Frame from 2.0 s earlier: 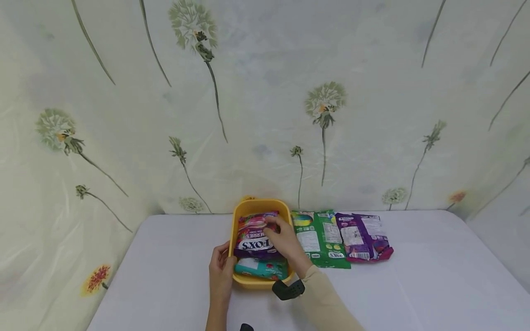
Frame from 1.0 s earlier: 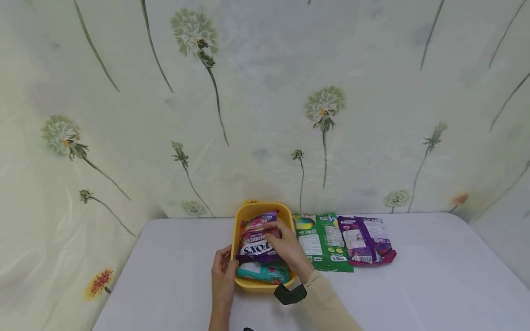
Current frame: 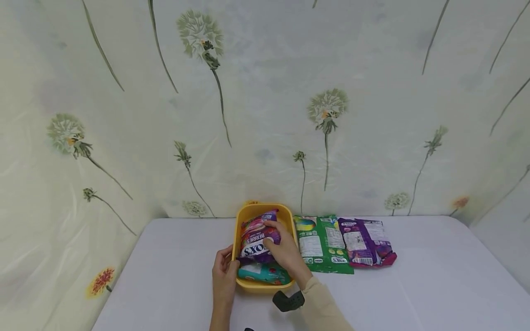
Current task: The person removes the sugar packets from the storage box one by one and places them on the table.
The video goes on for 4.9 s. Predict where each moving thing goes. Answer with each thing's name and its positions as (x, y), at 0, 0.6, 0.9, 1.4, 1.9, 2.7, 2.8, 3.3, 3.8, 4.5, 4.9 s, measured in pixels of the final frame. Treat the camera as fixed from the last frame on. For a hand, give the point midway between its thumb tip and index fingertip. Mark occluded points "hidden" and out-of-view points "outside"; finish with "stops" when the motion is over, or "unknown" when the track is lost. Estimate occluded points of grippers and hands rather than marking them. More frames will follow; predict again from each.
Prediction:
purple Fox's Berries candy bag: (260, 238) (262, 236) (264, 236) (267, 238) (270, 241) (278, 245) (279, 245) (282, 247) (287, 249) (292, 256) (295, 257)
right hand: (274, 228) (276, 227) (278, 227) (280, 228) (286, 232) (296, 234) (296, 234) (300, 235) (305, 238) (311, 242) unknown

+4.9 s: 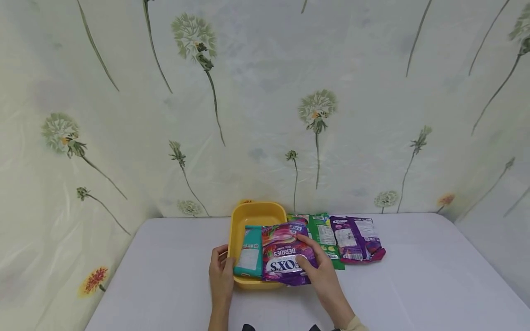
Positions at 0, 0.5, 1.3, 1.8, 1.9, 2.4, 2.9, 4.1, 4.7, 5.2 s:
purple Fox's Berries candy bag: (287, 254) (291, 256) (305, 261) (312, 264) (313, 265) (322, 275) (324, 284) (322, 290) stops

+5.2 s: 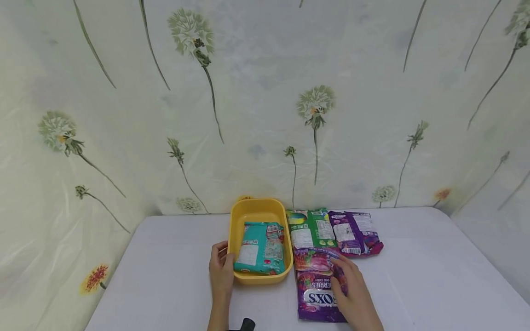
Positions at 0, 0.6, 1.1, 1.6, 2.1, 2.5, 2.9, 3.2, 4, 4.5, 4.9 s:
right hand: (339, 265) (323, 255) (308, 246) (292, 245) (284, 240) (281, 238) (276, 237) stops

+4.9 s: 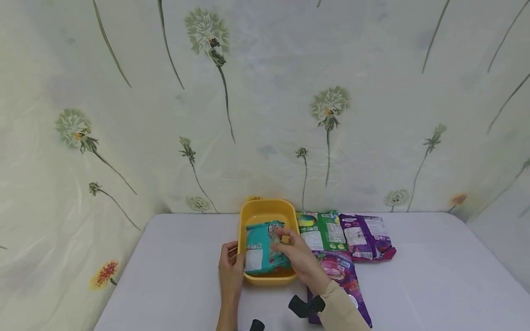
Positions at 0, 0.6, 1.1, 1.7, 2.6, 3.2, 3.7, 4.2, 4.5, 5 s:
teal candy bag: (267, 247) (265, 246) (266, 246) (266, 245) (270, 244) (278, 245) (283, 244) (289, 245) (294, 245) (300, 246)
right hand: (284, 236) (277, 238) (279, 237) (284, 235) (290, 233) (298, 234) (304, 234) (311, 235) (315, 236) (322, 237)

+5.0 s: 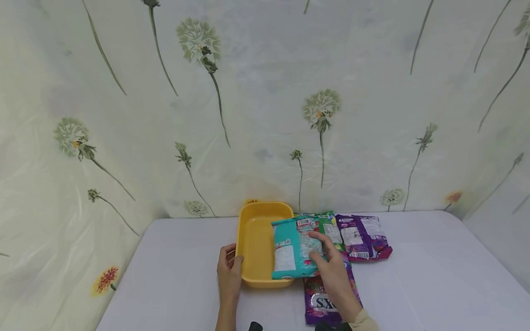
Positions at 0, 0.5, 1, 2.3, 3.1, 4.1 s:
teal candy bag: (297, 247) (302, 248) (305, 247) (319, 251) (336, 259) (364, 276)
right hand: (318, 238) (322, 238) (327, 238) (341, 240) (358, 249) (383, 264)

